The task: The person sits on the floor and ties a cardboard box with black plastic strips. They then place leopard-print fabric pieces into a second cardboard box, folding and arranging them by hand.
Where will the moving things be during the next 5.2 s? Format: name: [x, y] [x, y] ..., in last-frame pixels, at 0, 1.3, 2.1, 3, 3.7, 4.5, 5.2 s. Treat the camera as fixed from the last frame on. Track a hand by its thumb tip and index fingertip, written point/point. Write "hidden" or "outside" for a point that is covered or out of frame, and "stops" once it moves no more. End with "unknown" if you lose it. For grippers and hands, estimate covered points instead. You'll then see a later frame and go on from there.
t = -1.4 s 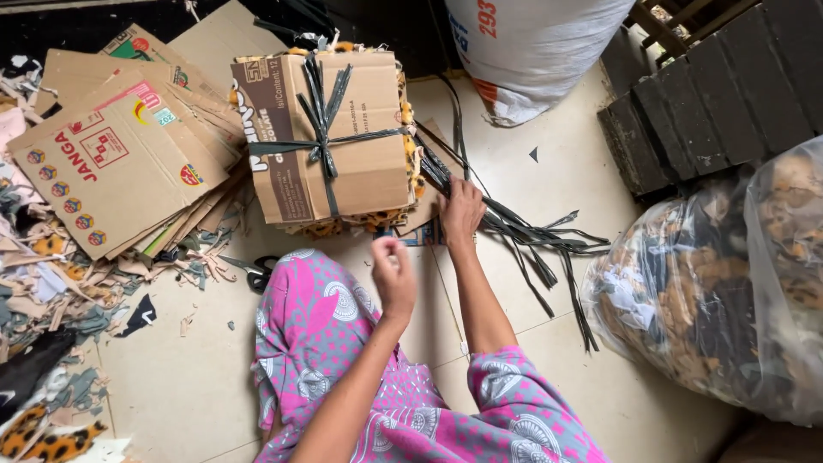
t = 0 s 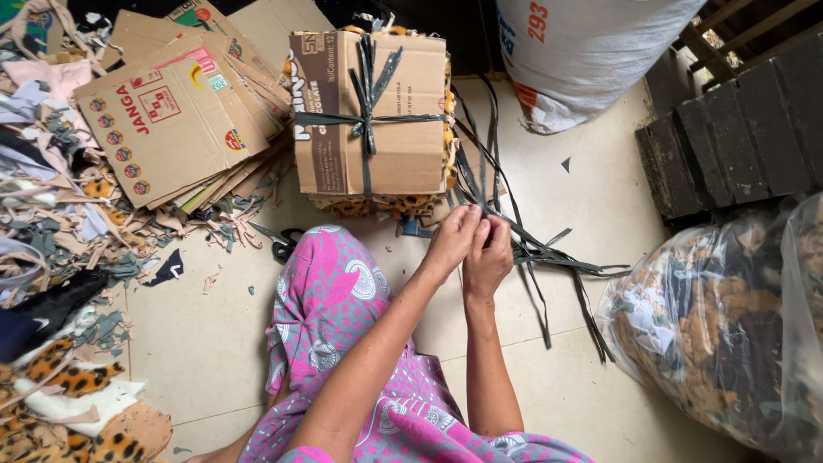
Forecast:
black plastic strip: [495, 221] [86, 296] [145, 266] [161, 283] [152, 292] [149, 300] [149, 300]
black plastic strip: hidden hidden hidden hidden [190, 255] [124, 337] [103, 343]
left hand: [483, 207]/[484, 208] outside [128, 302]/[124, 299] [218, 331]/[185, 322] [223, 328]/[186, 323] [33, 416]/[27, 404] outside
right hand: [485, 223]/[486, 218] [168, 334]/[167, 352] [203, 324]/[210, 318] [199, 315]/[210, 305] [204, 236]/[203, 239] [227, 244]/[226, 243] [255, 204]/[254, 195]

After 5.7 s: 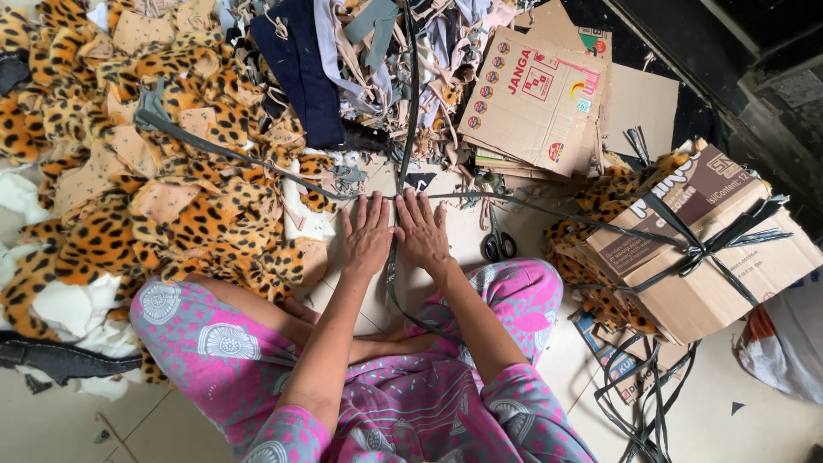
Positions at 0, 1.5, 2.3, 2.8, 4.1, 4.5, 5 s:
JANGA cardboard sheet: [532, 100] [540, 95] [554, 75] [553, 98] stops
Olala cardboard sheet: hidden [487, 121] [509, 113] [468, 148] [403, 207] [397, 217] [395, 223]
left hand: [392, 229]/[387, 201] [454, 176]/[439, 154] [480, 135]/[478, 128] [405, 186]/[403, 172] [347, 226]/[355, 224] [344, 230]/[332, 220] [353, 251]/[337, 235]
right hand: [394, 226]/[398, 196] [551, 146]/[560, 147] [560, 154]/[577, 150] [536, 165]/[552, 160] [457, 212]/[468, 199] [442, 226]/[458, 218] [391, 250]/[387, 205]

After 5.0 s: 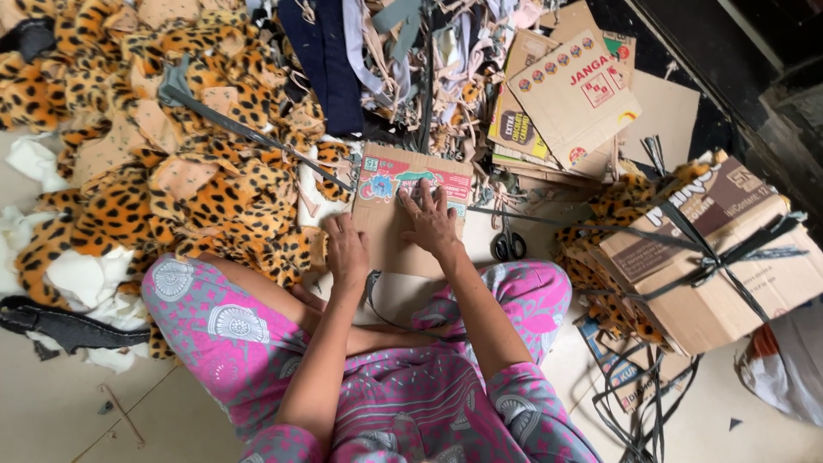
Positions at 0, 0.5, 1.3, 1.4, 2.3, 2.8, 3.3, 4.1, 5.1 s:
black plastic strip: [426, 129] [426, 129] [425, 91] [425, 80] [431, 87] [427, 101] stops
heap of leopard-print fabric: [174, 148] [174, 148] [174, 148] [174, 148] [174, 148] [174, 148] [161, 129] [182, 134] [199, 137]
left hand: [365, 237]/[351, 219] [402, 284]/[398, 273] [405, 250]/[408, 236] [405, 242]/[407, 235] [406, 239]/[408, 235] [248, 114]/[241, 107] [68, 83]/[51, 80] [92, 60]/[46, 20] [187, 161]/[149, 137]
right hand: [403, 239]/[401, 194] [406, 232]/[404, 184] [431, 123]/[423, 113] [435, 113]/[427, 103] [447, 69]/[439, 62] [273, 81]/[270, 50] [108, 49]/outside [99, 87]/[68, 14] [277, 132]/[262, 101]

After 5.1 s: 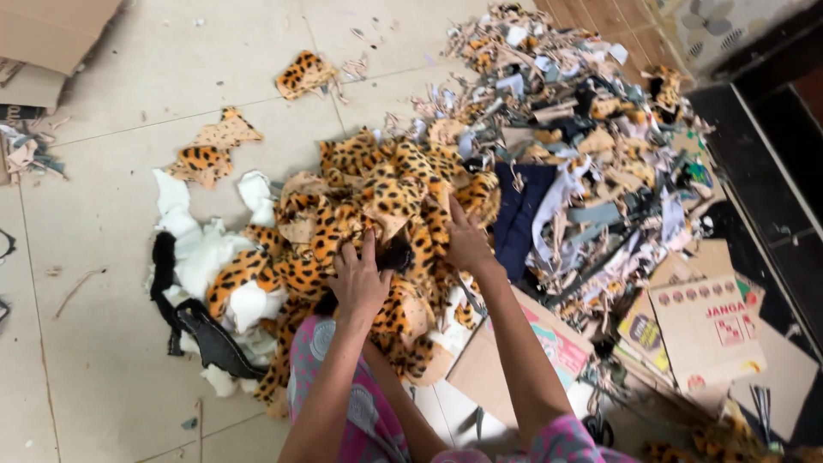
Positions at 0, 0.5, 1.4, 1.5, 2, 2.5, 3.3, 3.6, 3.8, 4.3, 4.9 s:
leopard-print fabric piece: hidden [446, 223] [483, 294] [504, 317] [537, 347] [512, 357] [460, 380] stops
leopard-print fabric piece: hidden hidden hidden hidden [432, 320] [432, 320] [432, 320] [434, 329] [506, 353] [593, 373] [586, 356]
left hand: [389, 268]/[369, 237] [374, 266]/[361, 241] [473, 295]/[460, 284] [483, 298]/[466, 282] [487, 319]/[518, 339] [499, 338]/[503, 328] [396, 325]/[390, 315] [409, 323]/[414, 306] [491, 347]/[510, 321] [518, 334]/[521, 329] [561, 328]/[554, 319]
right hand: [446, 256]/[445, 227] [456, 225]/[451, 211] [537, 316]/[526, 314] [551, 336]/[542, 333] [546, 363]/[534, 352] [555, 367]/[547, 356] [432, 350]/[433, 346] [435, 324]/[444, 314] [497, 335]/[500, 324] [613, 360]/[617, 356] [584, 344]/[585, 326]

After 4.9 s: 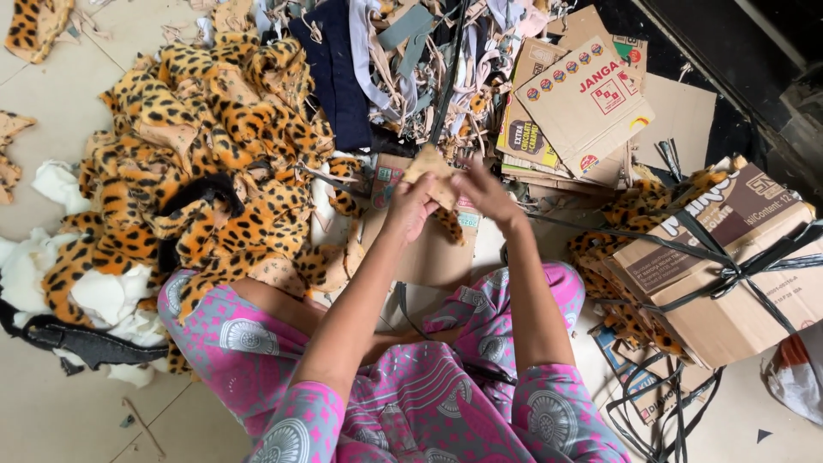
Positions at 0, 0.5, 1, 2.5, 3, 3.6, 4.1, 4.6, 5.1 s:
leopard-print fabric piece: [350, 251] [350, 251] [350, 251] [350, 251] [355, 271] [432, 198] [431, 197] [447, 198] [435, 197]
leopard-print fabric piece: [433, 183] [422, 179] [427, 187] [406, 217] [437, 255] stops
left hand: [432, 172]/[430, 168] [406, 168]/[401, 164] [393, 174]/[381, 171] [382, 213]/[389, 212] [352, 247]/[342, 244] [404, 194]/[404, 187] [410, 197]/[412, 190] [433, 193]/[436, 179] [428, 172]/[428, 162]
right hand: [447, 176]/[451, 159] [441, 203]/[440, 196] [465, 202]/[481, 184] [416, 259]/[420, 254] [362, 283]/[375, 266] [448, 202]/[446, 193] [439, 203]/[448, 191] [449, 194]/[452, 203] [444, 202]/[447, 195]

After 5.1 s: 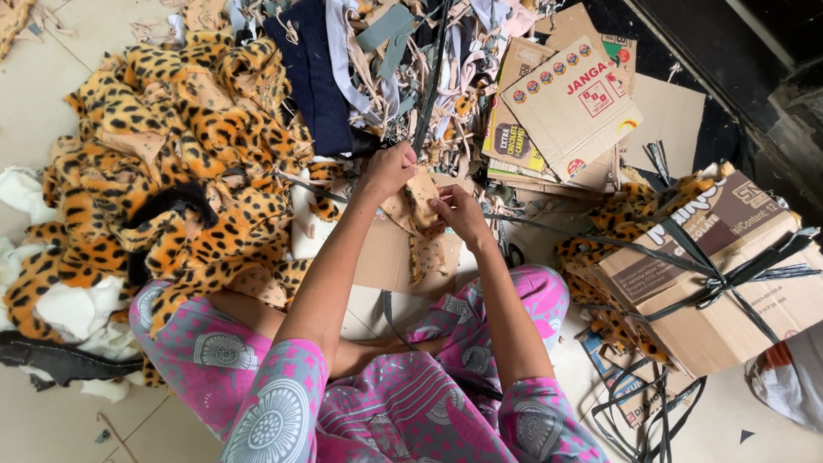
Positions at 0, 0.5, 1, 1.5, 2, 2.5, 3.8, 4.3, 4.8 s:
leopard-print fabric piece: [420, 197] [414, 202] [415, 198] [401, 201] stops
leopard-print fabric piece: hidden hidden hidden [309, 268] [316, 239] [365, 240] [431, 219] [400, 228] [395, 230]
left hand: [413, 171]/[413, 161] [402, 183]/[404, 174] [407, 202]/[404, 201] [296, 240]/[294, 233] [305, 218]/[314, 215] [360, 217]/[358, 199] [424, 216]/[427, 204] [390, 226]/[386, 217] [378, 225]/[367, 207]
right hand: [429, 203]/[432, 195] [427, 222]/[422, 219] [431, 227]/[427, 227] [336, 225]/[342, 210] [321, 232]/[327, 223] [390, 263]/[369, 255] [454, 212]/[451, 217] [412, 236]/[421, 229] [409, 247]/[423, 239]

